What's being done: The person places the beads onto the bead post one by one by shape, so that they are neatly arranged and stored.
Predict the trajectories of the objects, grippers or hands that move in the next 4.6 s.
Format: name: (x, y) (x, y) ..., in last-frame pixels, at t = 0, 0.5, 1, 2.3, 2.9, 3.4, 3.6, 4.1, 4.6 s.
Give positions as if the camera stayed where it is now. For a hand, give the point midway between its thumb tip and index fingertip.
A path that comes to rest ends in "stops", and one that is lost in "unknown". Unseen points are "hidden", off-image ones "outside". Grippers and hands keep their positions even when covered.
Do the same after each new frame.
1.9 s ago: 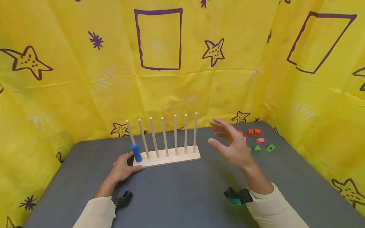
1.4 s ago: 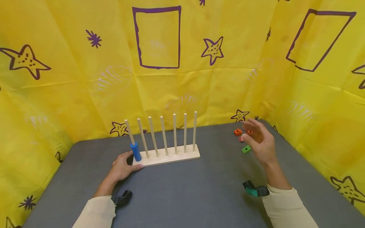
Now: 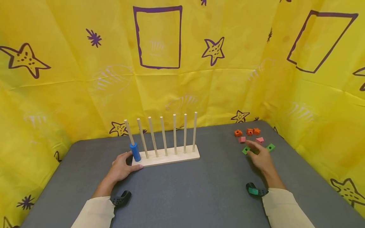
green diamond-shaped bead: (246, 150) (246, 152) (249, 145) (234, 122) (206, 110) (180, 102) (167, 102) (148, 108) (148, 117)
right hand: (246, 147) (245, 149) (247, 143) (233, 122) (207, 109) (179, 102) (164, 100) (145, 106) (143, 112)

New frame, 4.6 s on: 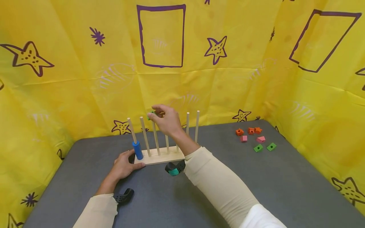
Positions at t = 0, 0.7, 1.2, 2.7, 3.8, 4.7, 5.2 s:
green diamond-shaped bead: (151, 116) (154, 126) (155, 138) (158, 154) stops
right hand: (146, 111) (151, 119) (153, 131) (157, 144) (181, 132) (248, 125) (263, 129)

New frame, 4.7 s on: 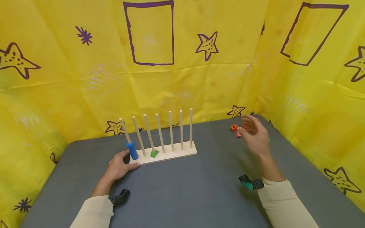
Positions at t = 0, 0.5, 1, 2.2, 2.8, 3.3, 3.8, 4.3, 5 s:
green diamond-shaped bead: (252, 143) (252, 143) (252, 143) (252, 143) (257, 138) (256, 136) (252, 129) (248, 124) (231, 111)
right hand: (241, 121) (256, 124) (256, 132) (255, 138) (255, 137) (256, 132) (253, 129) (248, 123) (231, 110)

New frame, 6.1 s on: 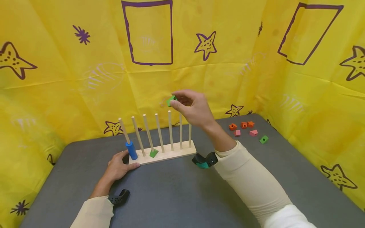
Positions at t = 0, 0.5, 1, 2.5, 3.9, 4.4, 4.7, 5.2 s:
green diamond-shaped bead: (172, 100) (149, 104) (144, 108) (150, 133) (153, 150) stops
right hand: (169, 100) (145, 101) (139, 106) (145, 127) (149, 143) (151, 141) (155, 138) (169, 130)

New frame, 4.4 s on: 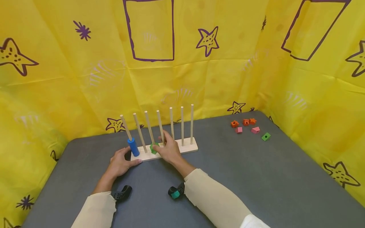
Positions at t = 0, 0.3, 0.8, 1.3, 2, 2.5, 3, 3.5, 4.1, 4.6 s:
right hand: (153, 138) (156, 135) (170, 127) (205, 121) (244, 112) (265, 112) (273, 120) (273, 129) (268, 136) (269, 132)

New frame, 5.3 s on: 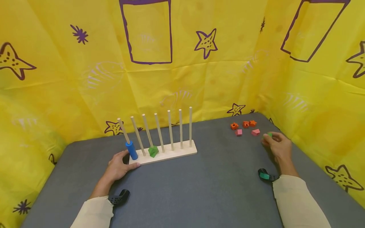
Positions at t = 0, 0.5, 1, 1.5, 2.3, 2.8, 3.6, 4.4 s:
green diamond-shaped bead: (270, 135) (269, 132) (261, 127) (250, 115) (207, 103) (173, 101) (143, 109) (145, 118)
right hand: (265, 135) (268, 129) (263, 124) (251, 114) (208, 100) (172, 99) (138, 106) (137, 114)

